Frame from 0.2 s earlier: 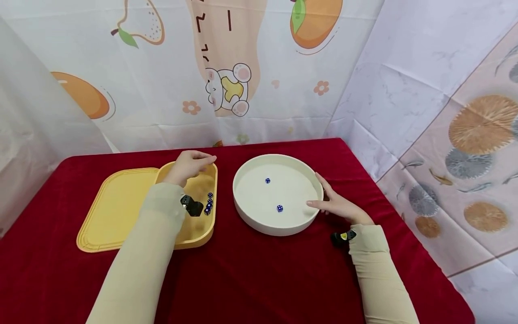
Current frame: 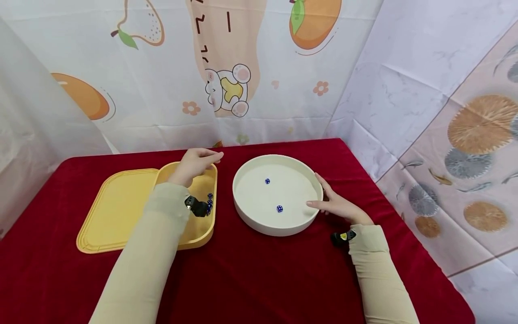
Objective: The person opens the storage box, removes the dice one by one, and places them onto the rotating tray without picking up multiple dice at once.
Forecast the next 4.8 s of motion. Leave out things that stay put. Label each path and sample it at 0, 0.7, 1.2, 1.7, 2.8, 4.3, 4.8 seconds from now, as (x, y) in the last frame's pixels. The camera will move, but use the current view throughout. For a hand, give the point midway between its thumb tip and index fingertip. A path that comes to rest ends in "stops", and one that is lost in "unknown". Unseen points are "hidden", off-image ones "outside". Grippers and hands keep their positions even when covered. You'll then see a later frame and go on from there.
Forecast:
small blue die: hidden (243, 163) (262, 174) (273, 187) (274, 197) hidden (271, 202)
left hand: (218, 156) (244, 163) (264, 175) (274, 190) (273, 201) (275, 199) (274, 190)

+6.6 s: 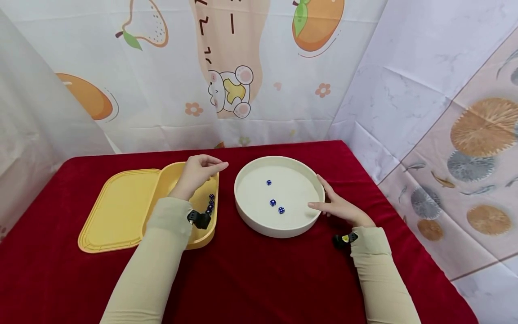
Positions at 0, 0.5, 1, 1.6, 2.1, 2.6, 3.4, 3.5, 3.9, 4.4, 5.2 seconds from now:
left hand: (222, 164) (211, 171) (209, 177) (210, 189) (209, 195) (210, 198) stops

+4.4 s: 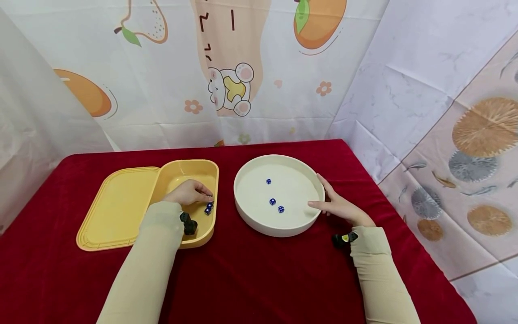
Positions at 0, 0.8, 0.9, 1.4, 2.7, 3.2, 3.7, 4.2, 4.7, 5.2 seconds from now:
left hand: (209, 199) (210, 198) (209, 197) (208, 187) (238, 158) (257, 173) (269, 186) (271, 187) (276, 185) (278, 187)

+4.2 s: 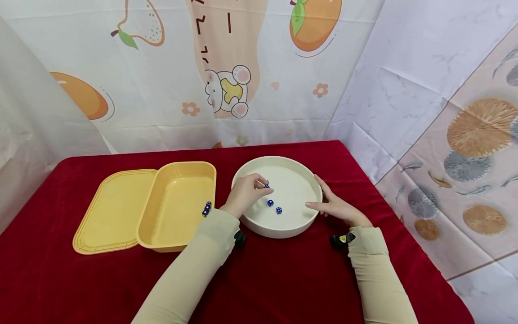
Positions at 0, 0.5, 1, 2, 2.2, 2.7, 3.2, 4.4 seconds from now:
small blue die: (267, 186) (270, 184) (273, 185) (274, 189) (274, 189) (274, 193) stops

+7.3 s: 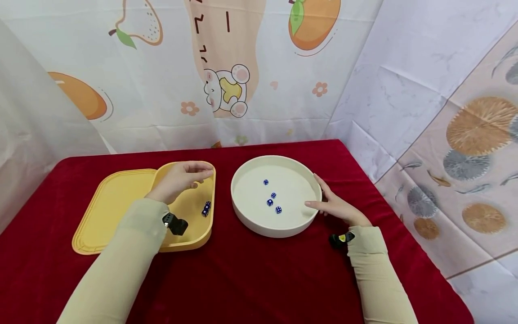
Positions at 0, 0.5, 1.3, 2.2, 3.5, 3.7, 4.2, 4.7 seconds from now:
small blue die: (208, 203) (208, 203) (208, 203) (208, 203) (208, 195) (207, 189) (215, 178) (230, 168)
left hand: (209, 172) (207, 182) (207, 199) (207, 207) (206, 200) (206, 194) (213, 181) (228, 170)

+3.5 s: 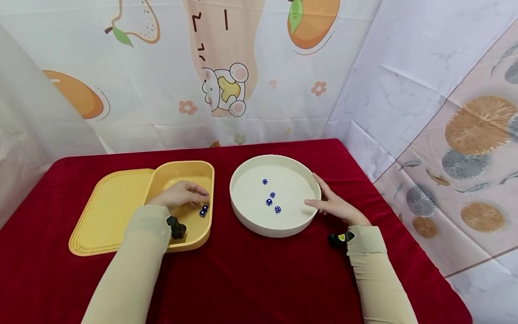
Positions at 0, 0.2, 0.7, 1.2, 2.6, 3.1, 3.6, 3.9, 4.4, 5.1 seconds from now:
small blue die: (206, 195) (206, 189) (214, 178) (228, 167) (262, 174) (267, 179) (268, 183) (269, 186) stops
left hand: (205, 200) (205, 194) (211, 181) (227, 169) (261, 176) (266, 181) (267, 186) (268, 189) stops

